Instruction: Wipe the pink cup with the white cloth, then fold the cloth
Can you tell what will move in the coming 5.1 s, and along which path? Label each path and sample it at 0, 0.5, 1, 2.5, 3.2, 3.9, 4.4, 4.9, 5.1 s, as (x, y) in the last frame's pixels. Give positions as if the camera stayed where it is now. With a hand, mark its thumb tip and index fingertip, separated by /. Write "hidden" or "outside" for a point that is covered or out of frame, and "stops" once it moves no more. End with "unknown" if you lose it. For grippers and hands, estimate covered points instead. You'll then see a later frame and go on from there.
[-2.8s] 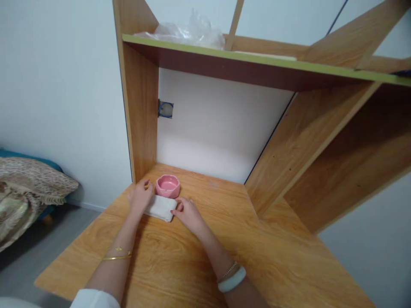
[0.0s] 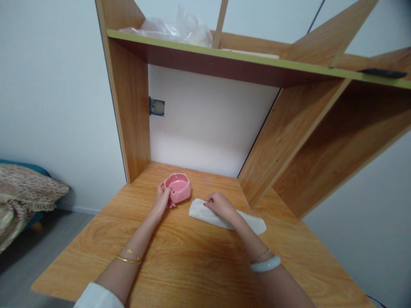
pink faceted cup: (177, 187) (179, 189) (185, 194) (202, 195) (198, 202) (202, 196) (197, 201) (199, 198) (203, 196)
white cloth: (223, 219) (240, 166) (208, 186) (219, 203) (217, 200) (218, 206) stops
left hand: (171, 188)/(166, 183) (173, 188)/(168, 185) (179, 192)/(174, 187) (204, 213)/(192, 187) (198, 213)/(193, 187) (204, 212)/(190, 187) (197, 213)/(190, 187) (200, 209)/(189, 185) (204, 214)/(191, 189)
right hand: (206, 204)/(206, 206) (252, 144)/(250, 146) (212, 182)/(215, 178) (209, 200)/(206, 198) (210, 200)/(214, 188) (208, 199)/(204, 202) (209, 200)/(213, 191) (209, 199)/(205, 201) (209, 198)/(205, 202)

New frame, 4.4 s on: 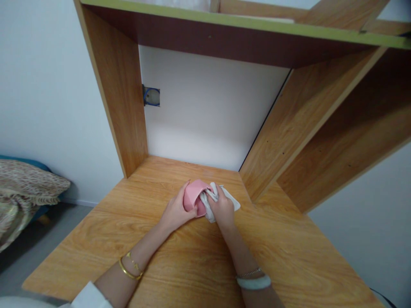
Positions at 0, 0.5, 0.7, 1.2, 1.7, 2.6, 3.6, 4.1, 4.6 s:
pink faceted cup: (196, 197) (198, 193) (201, 191) (195, 198) (199, 191) (196, 196) (195, 198) (198, 192) (195, 198)
right hand: (209, 195)/(213, 185) (209, 194)/(205, 196) (209, 193)/(204, 197) (209, 196)/(210, 189) (210, 193)/(206, 195) (208, 196)/(208, 186) (206, 197)/(205, 189) (209, 195)/(209, 187) (206, 197)/(207, 186)

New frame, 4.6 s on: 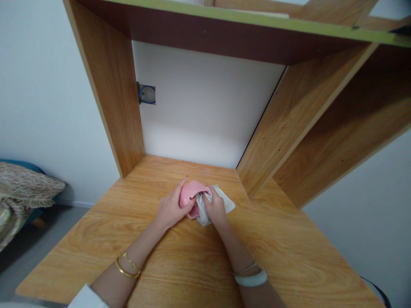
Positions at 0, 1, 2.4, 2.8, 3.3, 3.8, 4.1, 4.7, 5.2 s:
pink faceted cup: (193, 196) (192, 195) (195, 193) (191, 197) (195, 191) (194, 192) (197, 192) (193, 201) (177, 181)
left hand: (193, 201)/(186, 179) (191, 198)/(184, 178) (196, 206)/(187, 182) (191, 200)/(182, 178) (194, 205)/(184, 180) (191, 200)/(184, 175) (195, 203)/(191, 180) (188, 204)/(193, 183) (169, 182)/(169, 177)
right hand: (204, 195)/(205, 184) (204, 195)/(208, 182) (207, 193)/(216, 181) (205, 196)/(209, 183) (207, 194)/(213, 181) (206, 194)/(211, 182) (207, 194)/(212, 181) (207, 192)/(215, 178) (211, 192)/(211, 193)

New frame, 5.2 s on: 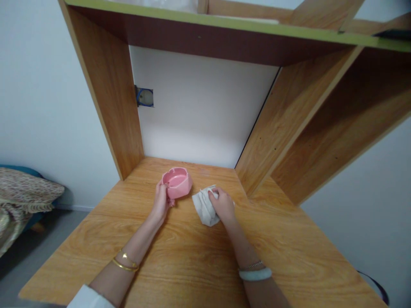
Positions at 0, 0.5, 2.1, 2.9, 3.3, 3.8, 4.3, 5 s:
pink faceted cup: (177, 182) (181, 181) (234, 194) stops
white cloth: (207, 206) (192, 218) (194, 217) (188, 227) (189, 234) (190, 234) (189, 236) (192, 236)
left hand: (168, 183)/(168, 179) (173, 184)/(171, 175) (175, 198)/(173, 202) (149, 220)/(149, 207) (140, 228)/(139, 218) (161, 207)/(154, 221) (157, 211)/(151, 210) (166, 248)/(163, 240)
right hand: (210, 192)/(210, 193) (202, 188)/(198, 182) (216, 207)/(219, 205) (228, 247)/(229, 254) (234, 251)/(236, 258) (236, 243)/(237, 236) (225, 231)/(227, 236) (226, 222)/(224, 215)

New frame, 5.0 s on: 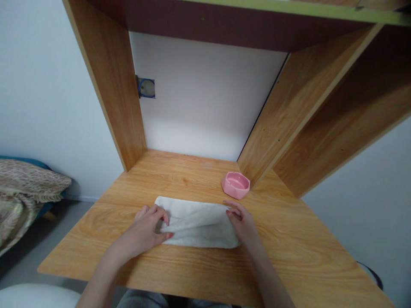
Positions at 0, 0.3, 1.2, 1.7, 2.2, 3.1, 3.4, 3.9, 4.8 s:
white cloth: (195, 223) (194, 222) (194, 221) (194, 224) (194, 220) (196, 220) (193, 218) (173, 217) (170, 218)
left hand: (170, 233)/(167, 226) (159, 216)/(159, 214) (141, 230)/(153, 224) (150, 228)/(152, 226) (153, 215)/(154, 211) (190, 226)/(195, 218) (184, 221)/(188, 213) (142, 215)/(146, 216) (147, 221)/(152, 215)
right hand: (227, 211)/(225, 205) (235, 210)/(229, 206) (255, 243)/(238, 226) (240, 237)/(233, 233) (232, 217)/(232, 223) unknown

